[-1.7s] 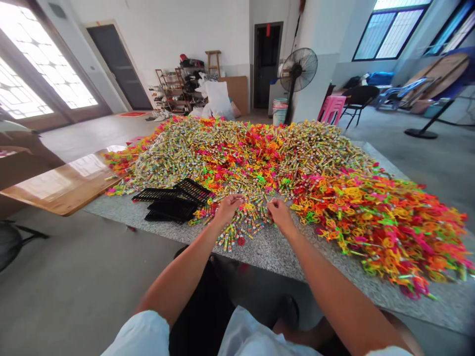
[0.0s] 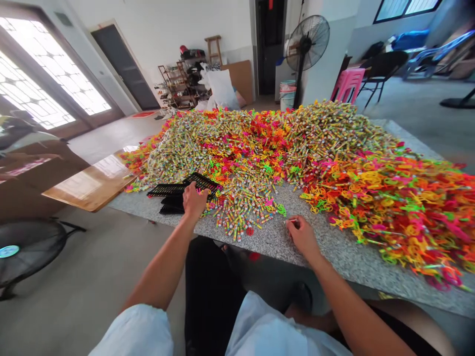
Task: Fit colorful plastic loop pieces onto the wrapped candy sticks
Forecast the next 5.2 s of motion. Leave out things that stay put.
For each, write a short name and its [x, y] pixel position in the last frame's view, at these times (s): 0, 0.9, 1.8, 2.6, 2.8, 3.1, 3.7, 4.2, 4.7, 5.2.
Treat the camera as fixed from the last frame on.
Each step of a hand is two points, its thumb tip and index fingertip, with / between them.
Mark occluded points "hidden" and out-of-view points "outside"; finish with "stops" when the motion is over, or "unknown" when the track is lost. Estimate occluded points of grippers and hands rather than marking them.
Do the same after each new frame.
wrapped candy stick: [287, 221] [285, 219] [285, 221] [284, 223] [282, 221] [281, 221] [281, 219] [281, 218] [286, 218] [302, 216]
green plastic loop piece: [281, 209] [281, 209] [280, 206] [201, 181] stops
pink plastic loop piece: hidden [262, 194] [290, 206] hidden hidden hidden hidden hidden hidden hidden
orange plastic loop piece: hidden hidden hidden hidden hidden hidden [275, 165] [277, 185] [275, 216] [278, 214]
left hand: [209, 190]/[204, 184] [264, 196]/[264, 196] [285, 207]/[284, 201] [240, 176]/[237, 170] [246, 171]/[238, 163] [256, 174]/[252, 166] [279, 170]/[274, 159] [273, 189]/[277, 185] [272, 209]/[281, 202] [275, 215]/[281, 212]
right hand: [288, 221]/[288, 220] [288, 223]/[287, 222] [287, 225]/[286, 223] [285, 225]/[285, 224] [285, 224]/[284, 224] [284, 222]/[283, 223] [284, 220]/[283, 221] [285, 220]/[284, 220] [289, 221]/[288, 219] [305, 218]/[304, 218]

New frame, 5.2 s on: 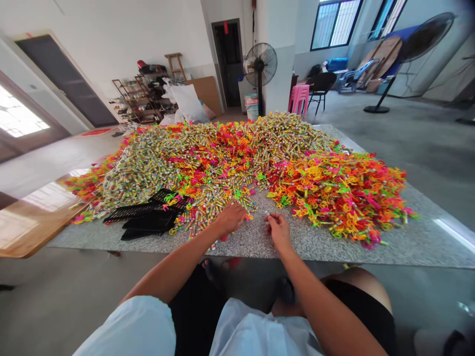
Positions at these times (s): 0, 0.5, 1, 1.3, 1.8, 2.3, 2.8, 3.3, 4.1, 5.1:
orange plastic loop piece: [247, 217] [257, 209] [258, 208] [259, 209] [262, 212] hidden hidden hidden hidden hidden
pink plastic loop piece: hidden hidden hidden hidden hidden hidden [239, 180] [243, 191] [248, 196] hidden
left hand: [245, 219]/[250, 214] [256, 211]/[257, 212] [257, 210]/[257, 213] [256, 211]/[257, 213] [257, 208]/[259, 209] [248, 192]/[249, 188] [240, 185]/[239, 189] [240, 195]/[242, 198] [247, 198]/[247, 202] [236, 193]/[237, 190]
right hand: [269, 216]/[270, 215] [266, 213]/[266, 211] [265, 216]/[264, 213] [264, 216]/[263, 216] [271, 212]/[271, 214] [266, 198]/[265, 199] [252, 209]/[253, 207] [254, 198]/[257, 197] [257, 207]/[252, 201] [255, 219]/[254, 217]

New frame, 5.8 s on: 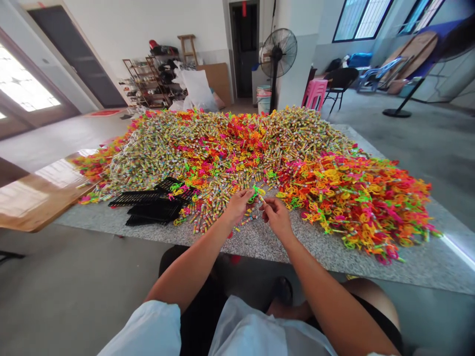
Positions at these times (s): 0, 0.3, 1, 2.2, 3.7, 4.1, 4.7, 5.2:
green plastic loop piece: hidden hidden hidden hidden [231, 195] [263, 205] [272, 215] [264, 204]
wrapped candy stick: hidden hidden hidden hidden [255, 200] [271, 203] [277, 196] [277, 203]
left hand: [254, 191]/[256, 193] [257, 191]/[257, 195] [261, 193]/[261, 198] [273, 182]/[276, 172] [239, 199]/[238, 196] [260, 206]/[262, 205] [268, 211]/[271, 213] [262, 206]/[260, 207]

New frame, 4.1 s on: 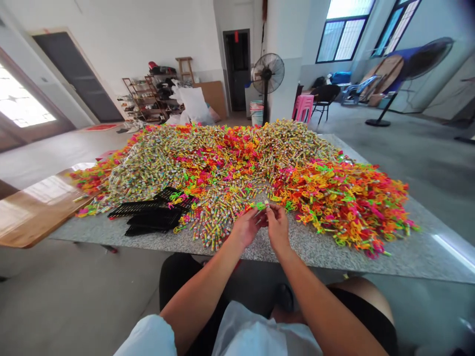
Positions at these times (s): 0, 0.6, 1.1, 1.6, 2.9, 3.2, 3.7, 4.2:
green plastic loop piece: [260, 207] [268, 215] [261, 206] [265, 208] [271, 218] [272, 220] [288, 200] hidden
wrapped candy stick: [267, 205] [272, 199] [272, 205] [273, 217] [273, 228] [275, 229] [297, 200] hidden
left hand: [257, 208]/[259, 207] [264, 212]/[267, 214] [259, 208]/[258, 209] [266, 213]/[265, 210] [271, 221]/[266, 227] [272, 222]/[269, 229] [255, 201]/[256, 193] [230, 191]/[233, 190]
right hand: [269, 208]/[269, 206] [274, 200]/[273, 199] [278, 205]/[276, 204] [275, 215]/[274, 216] [275, 224]/[276, 225] [278, 225]/[278, 226] [295, 195]/[296, 197] [266, 195]/[264, 194]

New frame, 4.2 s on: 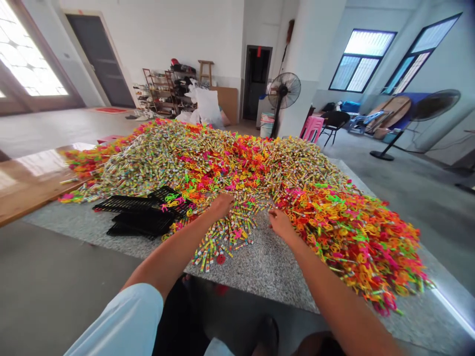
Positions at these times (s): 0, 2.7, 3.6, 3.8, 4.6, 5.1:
yellow-green plastic loop piece: hidden hidden [273, 230] [272, 231] [276, 233] [287, 221]
wrapped candy stick: hidden [274, 247] [278, 240] [276, 240] [281, 241] [296, 226]
left hand: [233, 203]/[235, 203] [265, 208]/[263, 208] [273, 229]/[270, 232] [272, 229]/[269, 233] [277, 238]/[274, 245] [243, 221]/[242, 221]
right hand: [271, 215]/[268, 212] [274, 253]/[275, 248] [279, 244]/[277, 238] [278, 246]/[276, 239] [285, 249]/[280, 236] [300, 228]/[295, 221]

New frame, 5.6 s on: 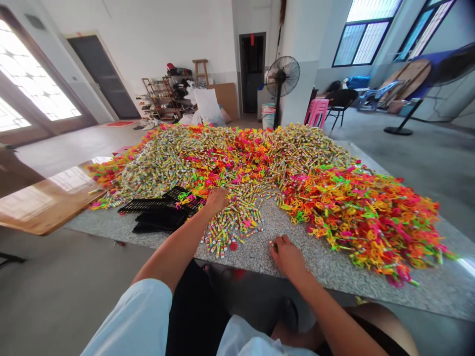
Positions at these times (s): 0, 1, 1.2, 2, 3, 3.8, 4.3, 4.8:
wrapped candy stick: [274, 244] [276, 217] [276, 218] [281, 221] hidden hidden hidden hidden
pink and orange plastic loop pieces: hidden hidden hidden hidden hidden [224, 215] [231, 222] [250, 217]
left hand: [229, 199]/[230, 196] [267, 212]/[268, 216] [268, 213]/[268, 218] [273, 218]/[276, 224] [227, 201]/[225, 197] [225, 208]/[222, 208] [233, 213]/[231, 213] [250, 213]/[247, 213]
right hand: [274, 248]/[275, 245] [278, 219]/[274, 217] [277, 221]/[275, 217] [282, 221]/[279, 218] [254, 223]/[254, 223] [262, 222]/[262, 222] [266, 217]/[266, 215] [258, 219]/[258, 217]

